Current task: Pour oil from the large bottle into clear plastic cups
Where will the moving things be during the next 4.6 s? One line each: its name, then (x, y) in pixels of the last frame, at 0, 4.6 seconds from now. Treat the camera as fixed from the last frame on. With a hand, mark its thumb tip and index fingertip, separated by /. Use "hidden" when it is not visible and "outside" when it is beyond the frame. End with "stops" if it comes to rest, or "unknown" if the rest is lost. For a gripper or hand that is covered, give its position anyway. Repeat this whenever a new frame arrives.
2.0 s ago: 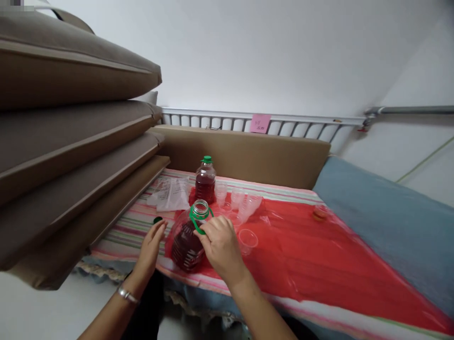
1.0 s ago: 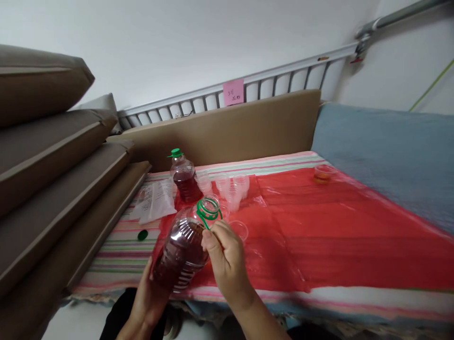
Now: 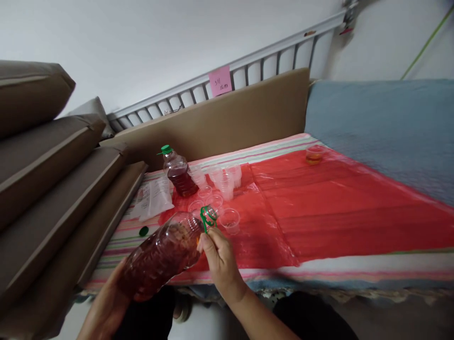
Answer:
right hand: (204, 233)/(202, 252) (216, 219)/(209, 237)

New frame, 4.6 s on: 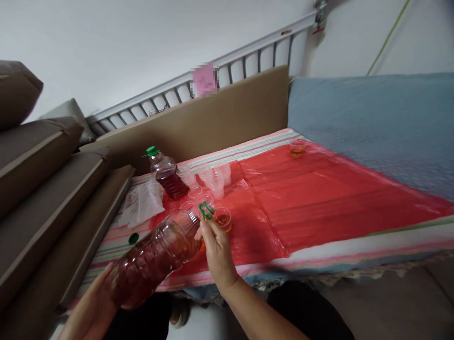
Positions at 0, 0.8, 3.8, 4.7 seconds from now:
large open oil bottle with green handle: (156, 257) (147, 245) hidden (134, 259)
clear plastic cup: hidden (201, 205) (201, 205) (225, 212)
right hand: (205, 219)/(199, 238) (163, 259)/(159, 271) (275, 175)/(273, 173) (236, 215)/(234, 214)

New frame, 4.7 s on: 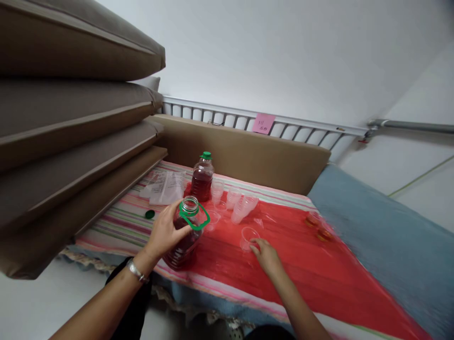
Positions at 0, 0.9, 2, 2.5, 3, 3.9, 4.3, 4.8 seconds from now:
large open oil bottle with green handle: (184, 235) (183, 232) (182, 234) (182, 234) (180, 238) (213, 236) (184, 240) (175, 243)
clear plastic cup: (214, 221) hidden (224, 238) stops
clear plastic cup: (221, 212) hidden (229, 220) stops
left hand: (191, 223)/(185, 201) (192, 223)/(185, 200) (192, 221)/(185, 201) (192, 223)/(185, 201) (175, 225)/(175, 207) unknown

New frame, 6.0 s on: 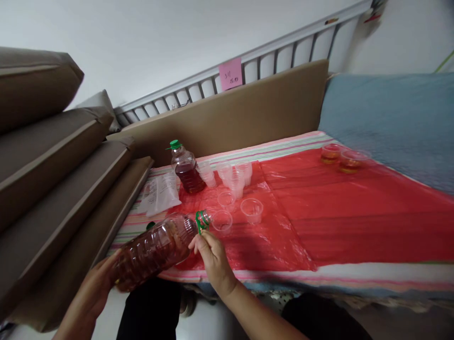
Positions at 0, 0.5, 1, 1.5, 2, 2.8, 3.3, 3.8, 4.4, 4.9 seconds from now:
large open oil bottle with green handle: (155, 251) (157, 249) (157, 248) (159, 248) (159, 248) (158, 248) (158, 248) (158, 249) (157, 249) (161, 244)
right hand: (198, 233)/(193, 252) (201, 232)/(194, 249) (202, 231)/(197, 248) (204, 230)/(201, 248) (205, 229)/(200, 246) (205, 229)/(200, 246) (205, 228)/(201, 247) (205, 229)/(201, 247) (204, 229)/(200, 247) (198, 225)/(193, 240)

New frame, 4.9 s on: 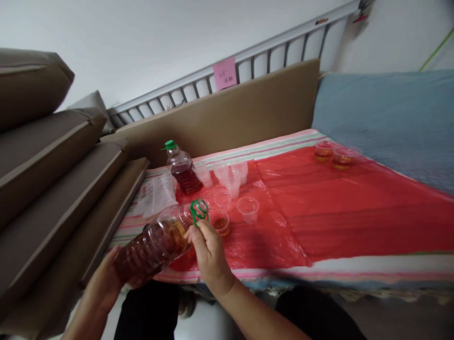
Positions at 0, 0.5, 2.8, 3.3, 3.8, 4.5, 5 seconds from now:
large open oil bottle with green handle: (156, 246) (180, 228) hidden hidden (167, 235) (156, 244) (138, 257)
clear plastic cup: (248, 209) (248, 209) (248, 209) (248, 209) (248, 209) (234, 220) hidden
clear plastic cup: (220, 224) (220, 224) (367, 180) (366, 170) stops
left hand: (124, 250)/(133, 247) (167, 229)/(172, 228) unknown
right hand: (193, 225)/(188, 240) (188, 228)/(184, 243) (377, 183)/(368, 188) (370, 169)/(367, 173) (342, 178)/(339, 174) (240, 226)/(237, 228) (146, 255)/(144, 237)

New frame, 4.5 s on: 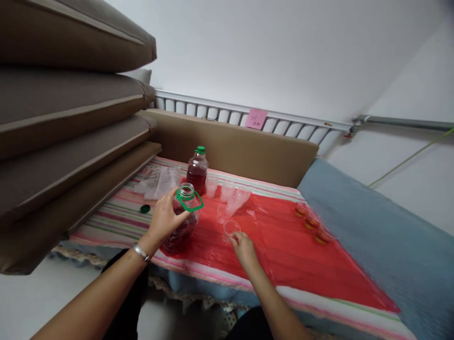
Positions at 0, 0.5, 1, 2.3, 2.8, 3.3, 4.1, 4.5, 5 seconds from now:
large open oil bottle with green handle: (180, 223) (177, 226) (188, 226) (202, 225) (183, 228) (196, 227) (186, 227) stops
left hand: (190, 207)/(181, 188) (198, 217)/(191, 191) (165, 220)/(165, 224) unknown
right hand: (234, 238)/(230, 238) (198, 225)/(199, 213) (217, 214)/(214, 219) (231, 226)/(223, 237) (227, 228)/(218, 237) (229, 228)/(219, 236) (231, 227)/(221, 235) stops

